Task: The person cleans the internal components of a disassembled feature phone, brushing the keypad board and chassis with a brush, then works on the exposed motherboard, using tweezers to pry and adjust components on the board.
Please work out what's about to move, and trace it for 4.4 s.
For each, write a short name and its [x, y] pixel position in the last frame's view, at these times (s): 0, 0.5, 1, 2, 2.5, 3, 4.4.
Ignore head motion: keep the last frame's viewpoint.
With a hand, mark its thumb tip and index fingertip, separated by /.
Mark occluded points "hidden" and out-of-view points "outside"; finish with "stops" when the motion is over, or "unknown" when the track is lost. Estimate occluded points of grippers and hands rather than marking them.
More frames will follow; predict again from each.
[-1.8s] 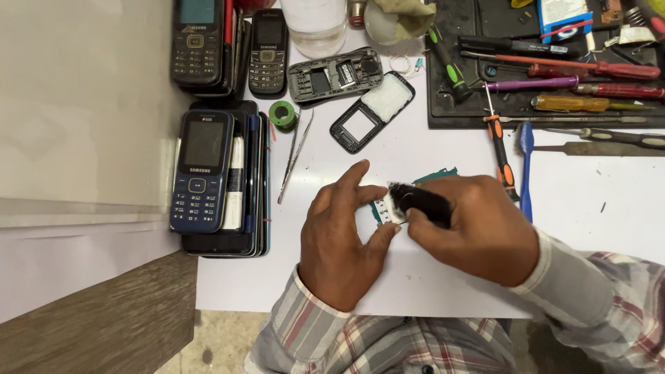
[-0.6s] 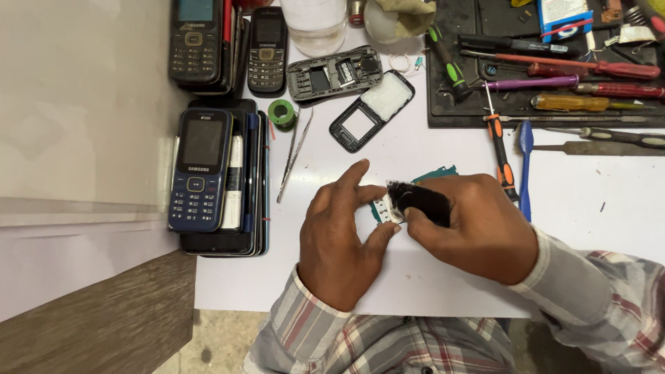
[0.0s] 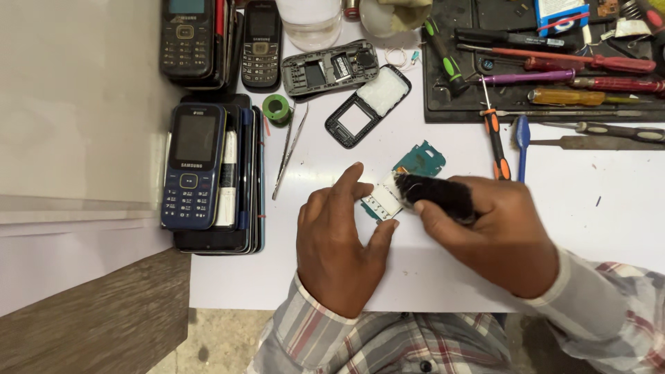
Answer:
flat black scraper sheet: [435, 196] [420, 199] [417, 204] [414, 204] [412, 205] [414, 195] [414, 205]
right hand: [423, 210]/[425, 201] [413, 214]/[421, 208] [407, 220]/[411, 209] [406, 220]/[413, 206] [407, 224]/[412, 212] [406, 211]/[412, 199] [408, 218]/[418, 208]

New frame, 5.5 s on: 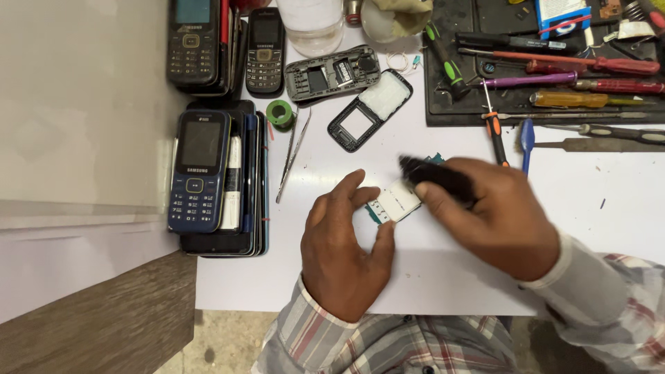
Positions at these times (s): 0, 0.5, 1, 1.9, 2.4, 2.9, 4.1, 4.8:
flat black scraper sheet: [439, 180] [435, 183] [429, 189] [431, 196] [424, 193] [427, 202] [448, 192] [435, 205]
right hand: [425, 192]/[433, 192] [431, 202]/[432, 194] [431, 205]/[430, 195] [431, 208]/[433, 200] [429, 206]/[427, 192] [429, 215]/[433, 200] [445, 202]/[432, 184] [423, 214]/[425, 206]

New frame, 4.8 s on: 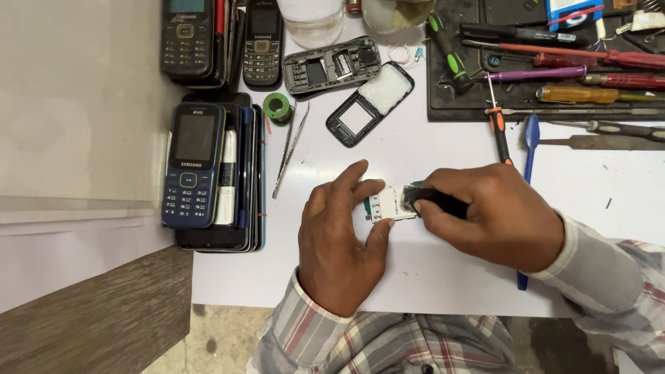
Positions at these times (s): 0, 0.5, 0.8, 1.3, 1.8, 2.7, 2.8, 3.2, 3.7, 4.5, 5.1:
right hand: [423, 211]/[426, 202] [425, 212]/[427, 203] [427, 212]/[425, 200] [428, 212]/[422, 198] [424, 213]/[422, 199] [425, 211]/[421, 199] [423, 213]/[421, 199] [421, 214]/[419, 204] [418, 214]/[410, 200] [421, 210]/[417, 196] [425, 207]/[422, 192]

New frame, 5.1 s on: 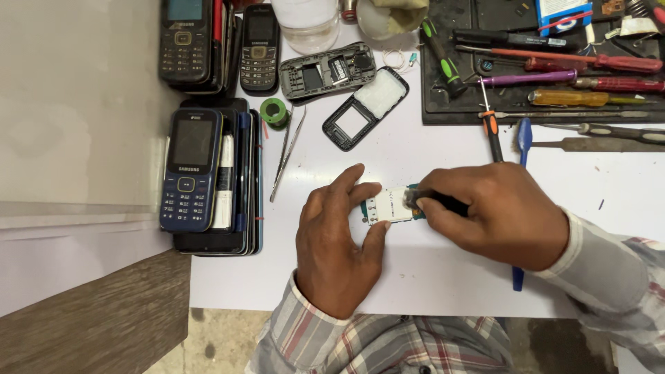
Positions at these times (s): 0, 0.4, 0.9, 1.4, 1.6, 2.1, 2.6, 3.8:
flat black scraper sheet: [437, 199] [420, 212] [411, 214] [412, 216] [425, 213] [439, 208] [458, 178] [426, 172]
right hand: [422, 210]/[419, 195] [413, 219]/[406, 209] [406, 220]/[395, 207] [405, 224]/[399, 213] [419, 221]/[409, 208] [427, 217]/[424, 206] [443, 191]/[448, 187] [428, 195]/[435, 195]

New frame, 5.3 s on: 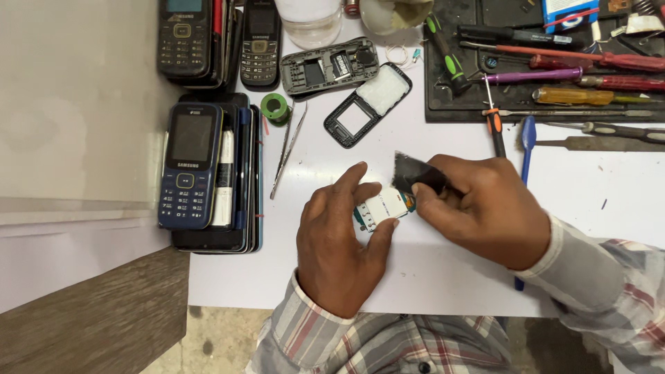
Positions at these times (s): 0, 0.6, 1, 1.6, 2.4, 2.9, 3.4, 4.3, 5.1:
teal phone circuit board with white panel: [399, 198] [399, 199] [399, 200] [399, 199] [408, 206] [433, 216] [424, 238] [383, 234] [387, 230]
flat black scraper sheet: [421, 175] [421, 190] [422, 193] [422, 198] [434, 99] stops
blue toothbrush: [524, 179] [524, 179] [524, 179] [524, 179] [524, 179] [524, 179] [524, 179] [524, 179] [535, 209]
left hand: [391, 224]/[360, 165] [392, 225]/[360, 165] [388, 223]/[358, 166] [390, 224]/[360, 165] [394, 242]/[342, 165] [416, 255]/[365, 157] [416, 270]/[414, 189] [337, 202]/[391, 159] [345, 198]/[392, 145]
right hand: [421, 196]/[433, 197] [424, 204]/[419, 192] [426, 202]/[422, 195] [425, 205]/[419, 193] [471, 206]/[468, 115] [461, 246]/[451, 181] [447, 272]/[480, 206] [501, 184]/[523, 180] [511, 199]/[524, 196]

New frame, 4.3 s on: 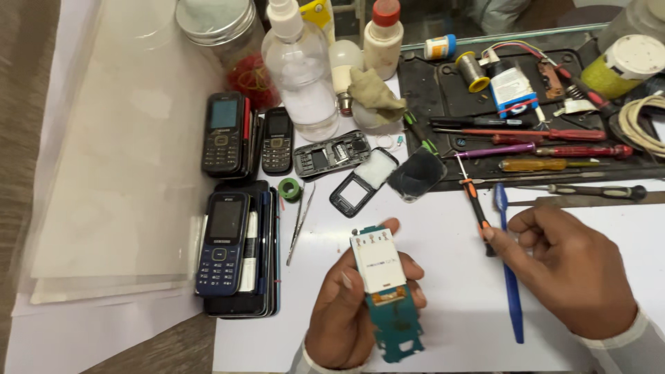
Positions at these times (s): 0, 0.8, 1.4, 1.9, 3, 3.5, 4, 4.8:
teal phone circuit board with white panel: [388, 293] [391, 289] [396, 292] [391, 282] [394, 291] [391, 288] [393, 285] [387, 268]
blue toothbrush: [508, 265] [523, 260] [474, 252] [466, 288] [470, 281] [471, 281] [472, 267] [456, 311]
left hand: [343, 266]/[390, 223] [350, 262]/[389, 211] [358, 257]/[401, 216] [349, 252]/[392, 231] [353, 256]/[393, 251] [349, 255]/[391, 249] [353, 255]/[394, 244] [352, 245]/[384, 226]
right hand: [495, 240]/[516, 234] [511, 252]/[525, 249] [473, 262]/[469, 241] [465, 298]/[454, 280] [470, 287]/[464, 272] [469, 281]/[467, 264] [474, 269]/[472, 252] [455, 319]/[447, 303]

